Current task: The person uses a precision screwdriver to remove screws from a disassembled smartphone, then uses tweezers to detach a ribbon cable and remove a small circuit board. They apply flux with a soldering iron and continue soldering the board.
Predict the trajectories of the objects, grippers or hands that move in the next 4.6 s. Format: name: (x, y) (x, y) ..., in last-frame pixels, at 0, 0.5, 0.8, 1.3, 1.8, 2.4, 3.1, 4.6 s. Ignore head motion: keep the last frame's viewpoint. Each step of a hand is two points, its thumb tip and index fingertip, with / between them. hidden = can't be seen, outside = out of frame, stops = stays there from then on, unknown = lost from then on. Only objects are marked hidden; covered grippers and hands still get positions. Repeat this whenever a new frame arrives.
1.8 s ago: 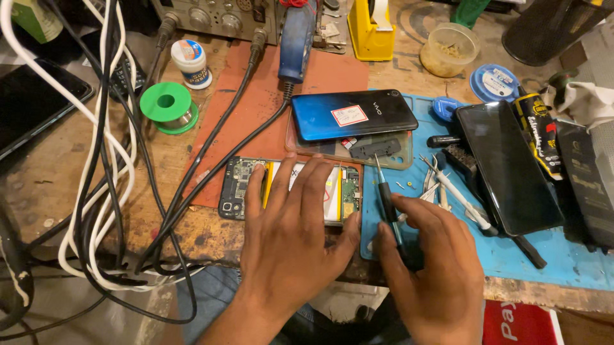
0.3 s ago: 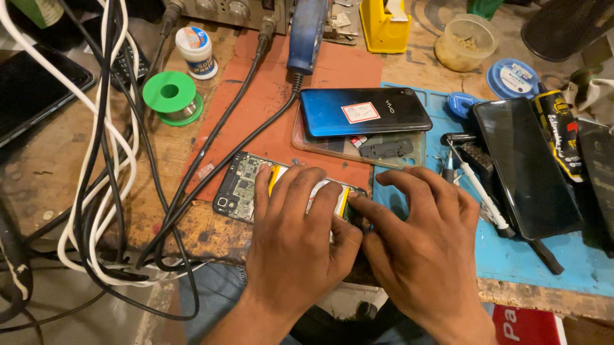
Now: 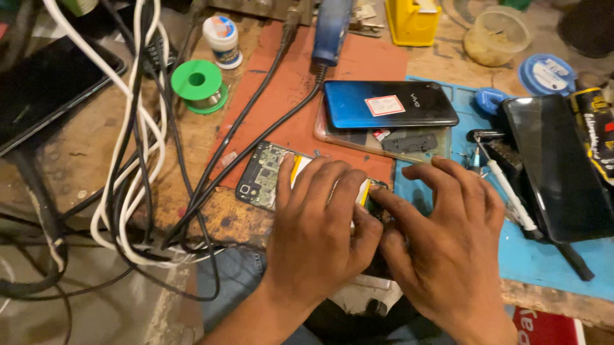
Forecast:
disassembled smartphone: (309, 187) (316, 193) (316, 193) (316, 193) (316, 193) (316, 193) (316, 193) (293, 202)
white charging cable: hidden hidden hidden (223, 258) (287, 332) (282, 330) (337, 339) (354, 323)
left hand: (363, 210)/(358, 173) (339, 201)/(329, 156) (337, 202)/(330, 162) (344, 206)/(339, 171) (336, 197)/(336, 168) (361, 203)/(350, 179) (334, 198)/(345, 172) (351, 280)/(344, 229)
right hand: (387, 229)/(376, 192) (290, 281)/(288, 267) (276, 230)/(275, 219) (271, 233)/(273, 222) (289, 308)/(289, 304) (299, 302)/(307, 270) (390, 318)/(414, 292) (376, 252)/(381, 234)

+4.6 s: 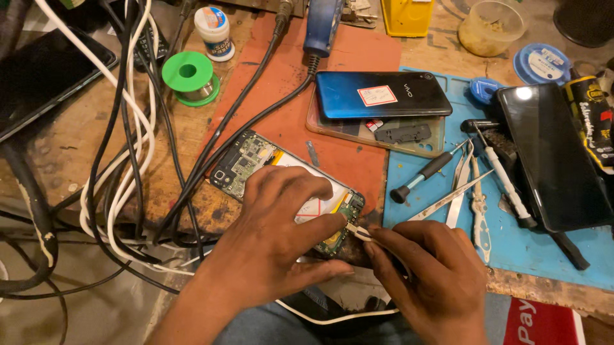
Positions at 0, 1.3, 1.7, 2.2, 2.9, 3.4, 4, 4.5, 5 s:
white charging cable: (350, 316) (367, 309) (356, 316) (358, 314) (366, 317) (369, 317) (394, 260) stops
left hand: (347, 274)/(339, 222) (328, 271)/(337, 220) (329, 274)/(336, 222) (341, 277)/(341, 224) (350, 271)/(339, 228) stops
right hand: (372, 246)/(377, 227) (364, 251)/(374, 229) (367, 252)/(379, 234) (369, 254)/(380, 235) (373, 259)/(385, 238) (373, 259)/(384, 238) (372, 254)/(381, 237) (369, 249)/(380, 235) (369, 255)/(379, 238)

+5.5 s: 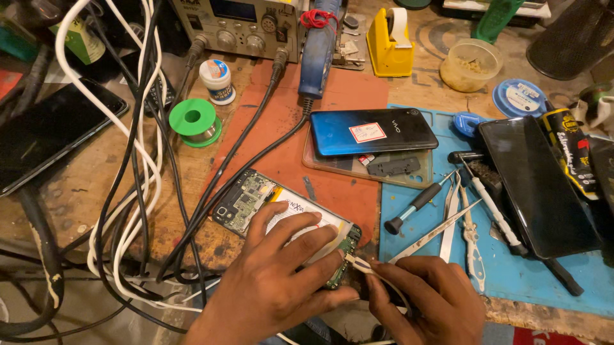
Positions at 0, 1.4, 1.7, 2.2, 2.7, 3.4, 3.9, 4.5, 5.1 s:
white charging cable: (393, 288) (394, 288) (394, 288) (397, 286) (371, 270) hidden hidden hidden hidden
straight metal tweezers: (436, 231) (436, 231) (436, 231) (436, 231) (436, 231) (436, 231) (430, 242) (444, 309) (393, 301)
left hand: (349, 302)/(338, 258) (349, 301)/(337, 251) (350, 299)/(330, 237) (354, 283)/(333, 237) (350, 273)/(331, 238) (340, 275)/(322, 238) (344, 277)/(325, 236) (348, 279)/(326, 239) (353, 283)/(326, 241)
right hand: (369, 284)/(379, 266) (368, 283)/(379, 266) (378, 285)/(388, 259) (370, 280)/(379, 259) (376, 281)/(384, 267) (416, 304)/(416, 290) (472, 257)/(454, 228) (410, 290)/(433, 273) (367, 278)/(379, 277)

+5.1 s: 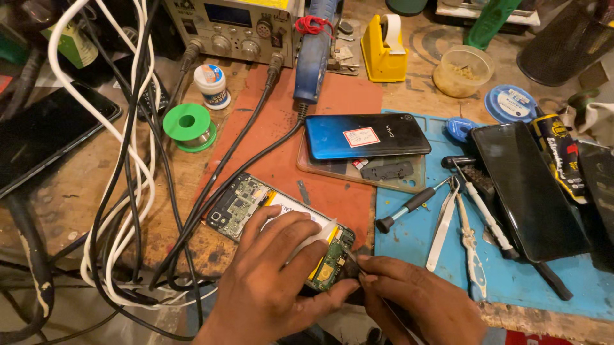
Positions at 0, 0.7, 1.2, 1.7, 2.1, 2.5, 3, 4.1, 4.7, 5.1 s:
straight metal tweezers: (389, 307) (344, 265) (391, 313) (381, 328) (359, 295) (355, 294) (357, 292) (407, 303) (415, 294) (407, 297)
left hand: (349, 287)/(321, 245) (328, 287)/(325, 247) (342, 284)/(327, 245) (340, 272)/(326, 244) (336, 274)/(325, 245) (337, 272)/(327, 246) (342, 274)/(327, 244) (336, 273)/(328, 244) (339, 276)/(325, 245) (343, 276)/(327, 249)
right hand: (362, 282)/(374, 281) (342, 297)/(353, 285) (358, 285)/(366, 277) (353, 283)/(358, 276) (340, 296)/(335, 280) (346, 297)/(338, 279) (347, 302)/(339, 275) (375, 274)/(383, 264) (378, 276)/(372, 259) (381, 284)/(377, 273)

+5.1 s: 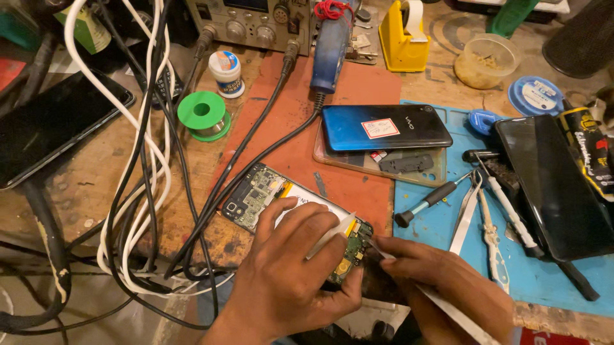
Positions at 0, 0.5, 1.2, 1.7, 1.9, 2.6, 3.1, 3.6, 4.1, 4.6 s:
straight metal tweezers: (430, 294) (400, 295) (406, 304) (399, 300) (401, 301) (419, 286) (392, 281) (408, 285) (427, 279) (416, 277)
small green circuit board: (353, 251) (353, 251) (353, 251) (353, 251) (353, 251) (330, 257) (356, 241) (363, 231) (373, 226) (369, 229)
left hand: (356, 270)/(340, 242) (355, 268)/(341, 241) (353, 269)/(339, 238) (353, 269)/(340, 241) (357, 272)/(338, 242) (339, 250)/(327, 246) (354, 264)/(339, 247) (345, 246)/(339, 214) (336, 215)/(336, 184) (336, 225)/(334, 211)
right hand: (394, 280)/(391, 269) (386, 290)/(382, 274) (385, 291)/(383, 277) (383, 285)/(381, 276) (380, 282)/(382, 274) (372, 264)/(394, 229) (344, 282)/(377, 228) (358, 258)/(385, 247) (382, 247)/(397, 251) (378, 243)/(396, 243)

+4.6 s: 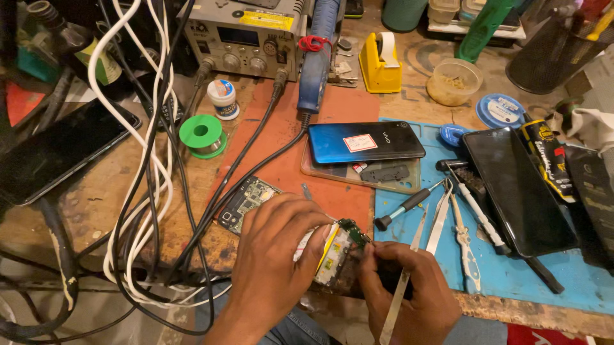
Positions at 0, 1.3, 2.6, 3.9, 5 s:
disassembled smartphone: (286, 230) (292, 216) (293, 200) stops
straight metal tweezers: (403, 281) (427, 280) (433, 281) (479, 240) (414, 275)
small green circuit board: (355, 235) (376, 237) (354, 273) (349, 270) (352, 276)
left hand: (326, 233)/(324, 220) (307, 253)/(295, 193) (339, 291)/(329, 254) (335, 289)/(329, 258) (335, 280)/(339, 262)
right hand: (367, 250)/(383, 249) (386, 260)/(401, 258) (388, 271)/(399, 261) (476, 310)/(467, 259) (369, 264)/(403, 272)

